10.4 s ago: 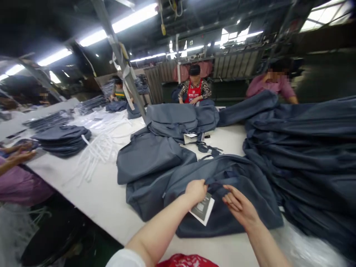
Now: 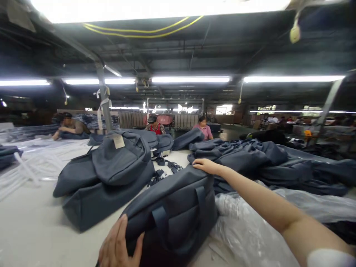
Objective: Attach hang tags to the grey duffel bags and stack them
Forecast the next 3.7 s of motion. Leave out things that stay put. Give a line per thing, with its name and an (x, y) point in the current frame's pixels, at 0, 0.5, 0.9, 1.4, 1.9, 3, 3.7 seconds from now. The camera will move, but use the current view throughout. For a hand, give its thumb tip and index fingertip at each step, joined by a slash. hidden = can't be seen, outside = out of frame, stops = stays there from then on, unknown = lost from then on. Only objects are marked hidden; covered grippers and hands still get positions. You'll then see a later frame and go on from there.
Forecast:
grey duffel bag: (170, 215) (177, 220) (183, 225) (163, 240) (184, 205) (153, 243) (160, 254)
left hand: (136, 230)/(121, 218) (138, 244)/(130, 230) outside/(61, 262) (179, 187)/(178, 190) (189, 183)/(181, 192) (131, 215)/(111, 231) (110, 247)/(113, 229)
right hand: (194, 166)/(193, 167) (165, 210)/(154, 199) (171, 222)/(166, 222) (173, 248)/(171, 240) (184, 228)/(187, 225) (174, 218)/(167, 215) (171, 240)/(169, 225)

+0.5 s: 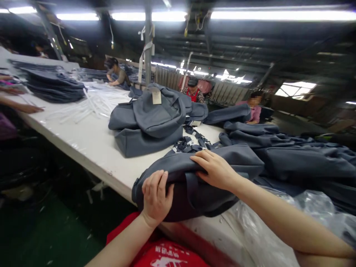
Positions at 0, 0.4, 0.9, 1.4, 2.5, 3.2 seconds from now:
grey duffel bag: (195, 182) (200, 187) (180, 189) (205, 174) (173, 188) (177, 196)
left hand: (170, 187)/(167, 175) (114, 177)/(118, 172) (223, 160)/(217, 161) (233, 160)/(218, 165) (172, 165)/(154, 169) (150, 179)/(150, 167)
right hand: (198, 173)/(190, 160) (204, 186)/(199, 183) (205, 206)/(203, 199) (220, 197)/(222, 195) (210, 184)/(203, 179) (204, 199)/(203, 186)

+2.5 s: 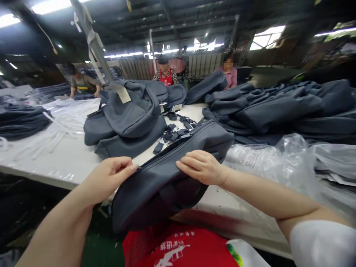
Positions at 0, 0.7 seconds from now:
left hand: (140, 165)/(124, 176) (131, 184)/(132, 171)
right hand: (186, 168)/(178, 166) (183, 186)/(180, 173)

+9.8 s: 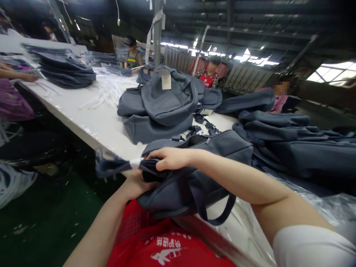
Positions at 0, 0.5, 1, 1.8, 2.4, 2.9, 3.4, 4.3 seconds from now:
grey duffel bag: (195, 174) (198, 180) (201, 177) (203, 175) (202, 177) (201, 179) (193, 182) (196, 191)
folded grey shoulder strap: (131, 165) (151, 179) (138, 175) hidden hidden hidden hidden hidden
left hand: (159, 179)/(157, 165) (157, 185)/(152, 165) (152, 176)/(146, 156) (140, 193)/(142, 198) (139, 192)/(137, 193) (140, 201)/(142, 202) (146, 180)/(130, 158) (178, 151)/(168, 132)
right hand: (158, 169)/(148, 169) (174, 177)/(171, 179) (147, 194)/(135, 187) (144, 197)/(144, 192) (146, 186)/(150, 188) (144, 191)/(146, 192) (172, 173)/(178, 167) (235, 186)/(228, 172)

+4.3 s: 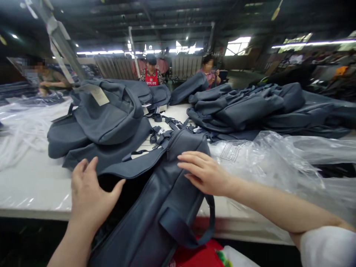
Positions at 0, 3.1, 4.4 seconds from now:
grey duffel bag: (153, 204) (159, 152) (159, 152)
right hand: (187, 175)/(176, 166) (280, 166)/(275, 172) unknown

